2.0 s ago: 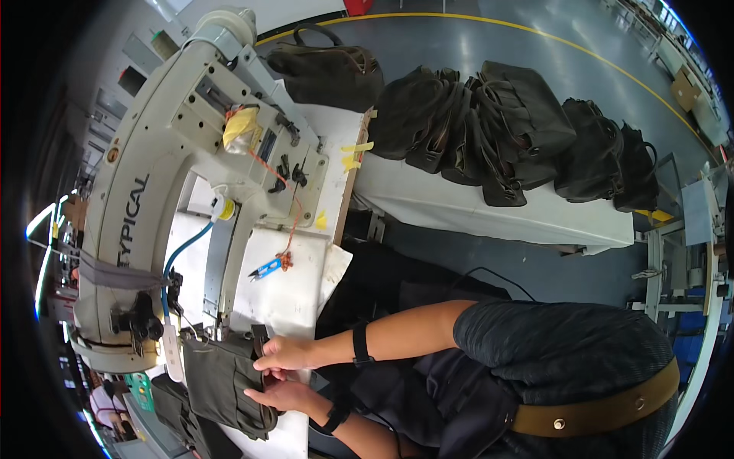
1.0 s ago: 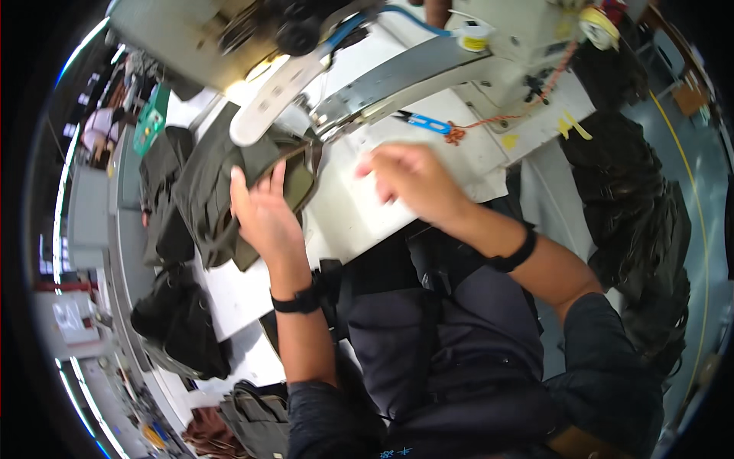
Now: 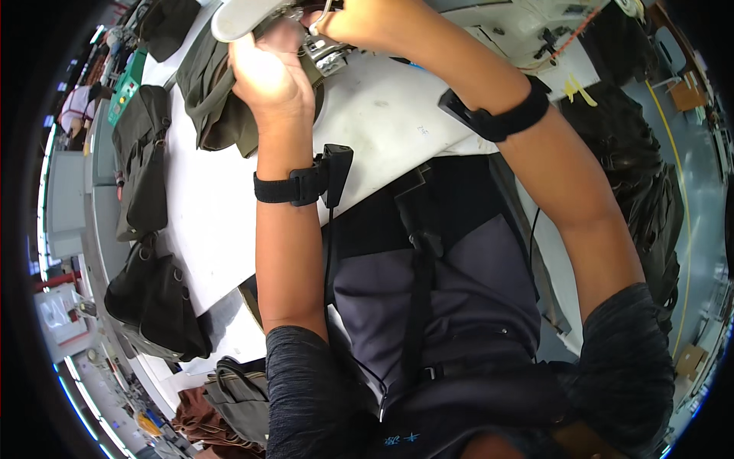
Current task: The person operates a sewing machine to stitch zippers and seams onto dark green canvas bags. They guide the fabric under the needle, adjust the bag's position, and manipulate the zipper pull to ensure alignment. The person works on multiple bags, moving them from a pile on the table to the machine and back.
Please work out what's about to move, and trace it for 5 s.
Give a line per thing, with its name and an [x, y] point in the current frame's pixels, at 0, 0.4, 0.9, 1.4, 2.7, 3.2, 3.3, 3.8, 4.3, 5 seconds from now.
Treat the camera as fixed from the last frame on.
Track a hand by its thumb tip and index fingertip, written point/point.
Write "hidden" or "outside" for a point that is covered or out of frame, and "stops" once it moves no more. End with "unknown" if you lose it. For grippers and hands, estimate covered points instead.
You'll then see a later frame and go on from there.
dark green canvas bag with zipper: [224, 92] [224, 99] [229, 92] [223, 94] [227, 96] [241, 85] [245, 83] [255, 73] [238, 93] [237, 98]
left hand: [234, 26]/[253, 2] [229, 33]/[251, 8] [232, 52]/[257, 28] [237, 71]/[257, 47] [281, 61]/[300, 41] [287, 49]/[315, 25] [293, 44]/[324, 19] [307, 30]/[346, 34] [287, 66]/[299, 57] [299, 77]/[325, 90]
right hand: [311, 15]/[329, 15] outside/[315, 1] [319, 14]/[320, 16] [307, 35]/[329, 35] [341, 31]/[334, 25] [339, 21]/[335, 14] [350, 12]/[349, 8] [354, 6]/outside [321, 15]/outside [325, 19]/outside

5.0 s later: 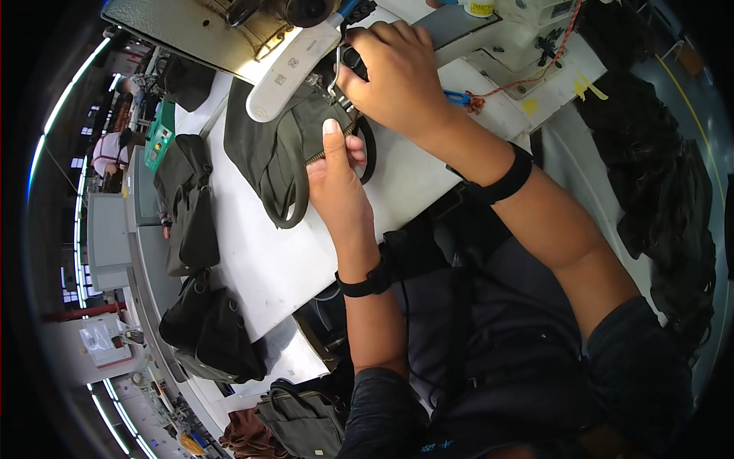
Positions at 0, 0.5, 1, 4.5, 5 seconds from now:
dark green canvas bag with zipper: [279, 147] [285, 126] [271, 139] [268, 139] [287, 148]
left hand: [331, 124]/[357, 132] [336, 132]/[317, 134] [334, 120]/[329, 123] [329, 143]/[334, 111] [327, 153]/[331, 117]

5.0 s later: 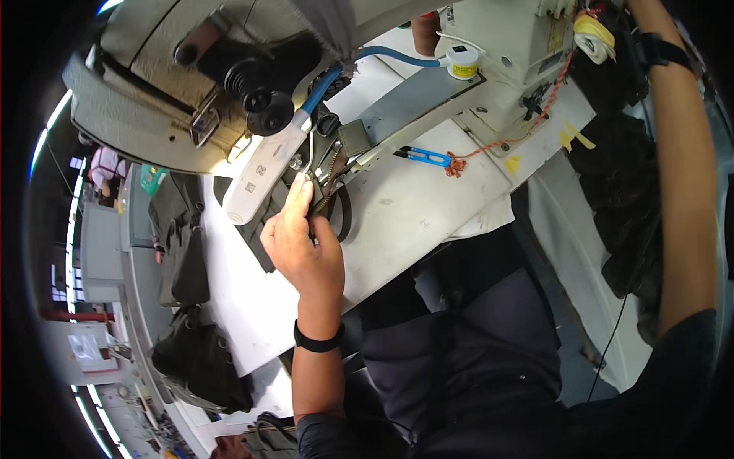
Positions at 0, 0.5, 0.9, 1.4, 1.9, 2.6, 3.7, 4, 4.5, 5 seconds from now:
dark green canvas bag with zipper: [270, 212] [251, 211] [256, 207] [255, 201] [252, 211] [248, 206] [243, 208] [254, 203] stops
left hand: [308, 216]/[310, 184] [299, 217]/[305, 181] [301, 216]/[312, 180] [304, 209]/[312, 171] [304, 214]/[308, 180] [317, 204]/[316, 183] [319, 190]/[317, 180] [328, 183]/[326, 175] stops

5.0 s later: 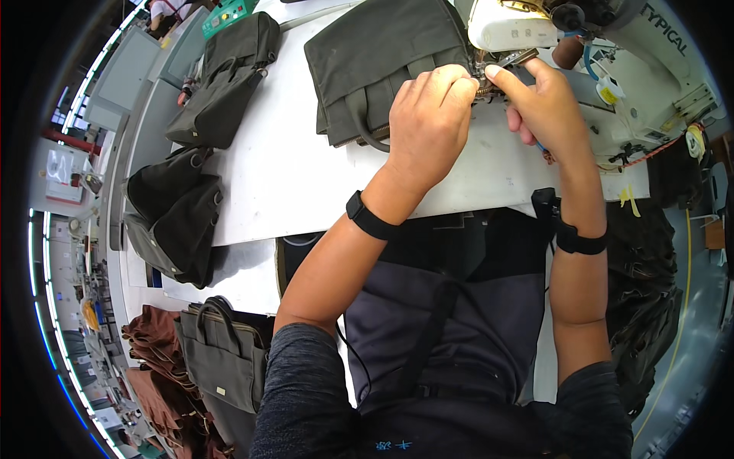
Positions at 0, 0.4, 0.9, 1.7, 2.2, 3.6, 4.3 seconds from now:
left hand: [462, 95]/[474, 86] [463, 95]/[475, 85] [447, 100]/[465, 86] [448, 95]/[463, 83] [454, 96]/[468, 87] [457, 93]/[463, 87] [456, 88]/[463, 83]
right hand: [490, 72]/[495, 77] [503, 73]/[501, 60] [500, 76]/[487, 69] [497, 84]/[492, 82] [496, 78]/[491, 81] [492, 69]/[483, 78] [495, 64]/[485, 77]

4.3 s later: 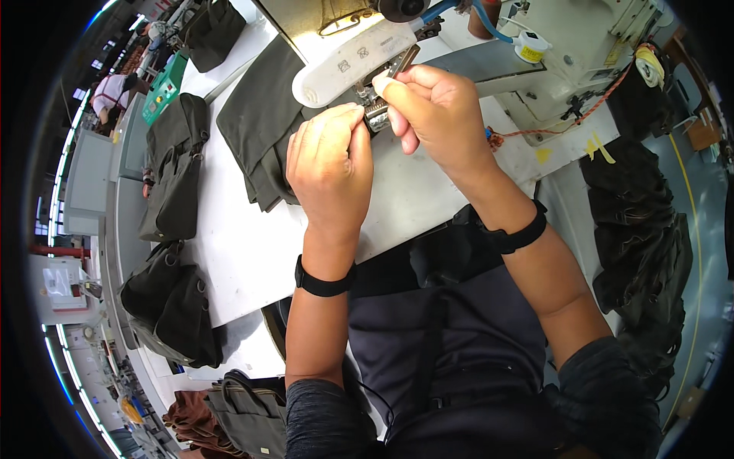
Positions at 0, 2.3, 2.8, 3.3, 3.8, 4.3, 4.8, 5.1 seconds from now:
dark green canvas bag with zipper: [266, 129] [267, 124] [266, 118] [268, 119] [266, 121] [302, 132] [312, 147] [318, 156]
left hand: [357, 120]/[359, 114] [346, 128]/[358, 110] [344, 125]/[357, 109] [347, 121]/[358, 109] [342, 130]/[357, 113] [317, 128]/[328, 110] [357, 73]/[369, 59] [327, 74]/[349, 50]

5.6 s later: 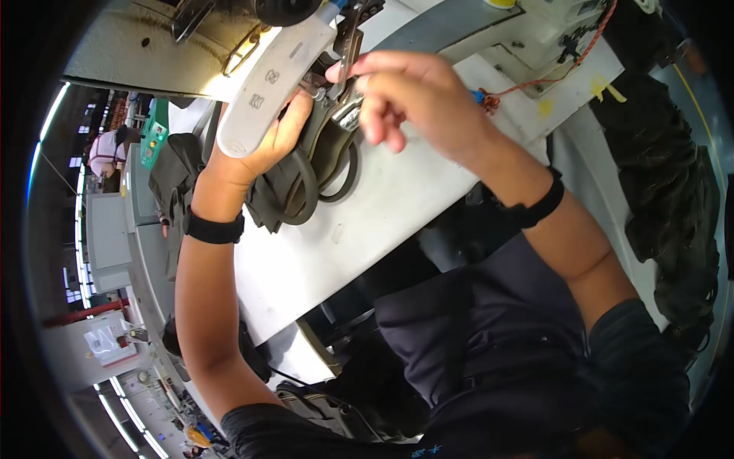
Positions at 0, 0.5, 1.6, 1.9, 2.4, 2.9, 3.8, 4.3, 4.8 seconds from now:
dark green canvas bag with zipper: [287, 172] [307, 225] [358, 234] [358, 237] [360, 241] [363, 239] [360, 230] [359, 229] [353, 239]
metal swing-down edge guide: [349, 52] [332, 52] [350, 42] stops
left hand: [299, 97]/[304, 83] [313, 119]/[309, 102] [313, 112]/[309, 106] [318, 119]/[312, 106] [316, 114]/[312, 111] [314, 106]/[312, 104] [316, 83]/[320, 73] [304, 90]/[289, 86] [304, 122]/[303, 111]
right hand: [365, 80]/[333, 78] [359, 58]/[326, 71] [406, 134]/[390, 131] [379, 146]/[371, 154] [367, 148]/[357, 148] [376, 144]/[385, 167] [330, 75]/[347, 92] [338, 75]/[347, 92] [341, 113]/[361, 146]

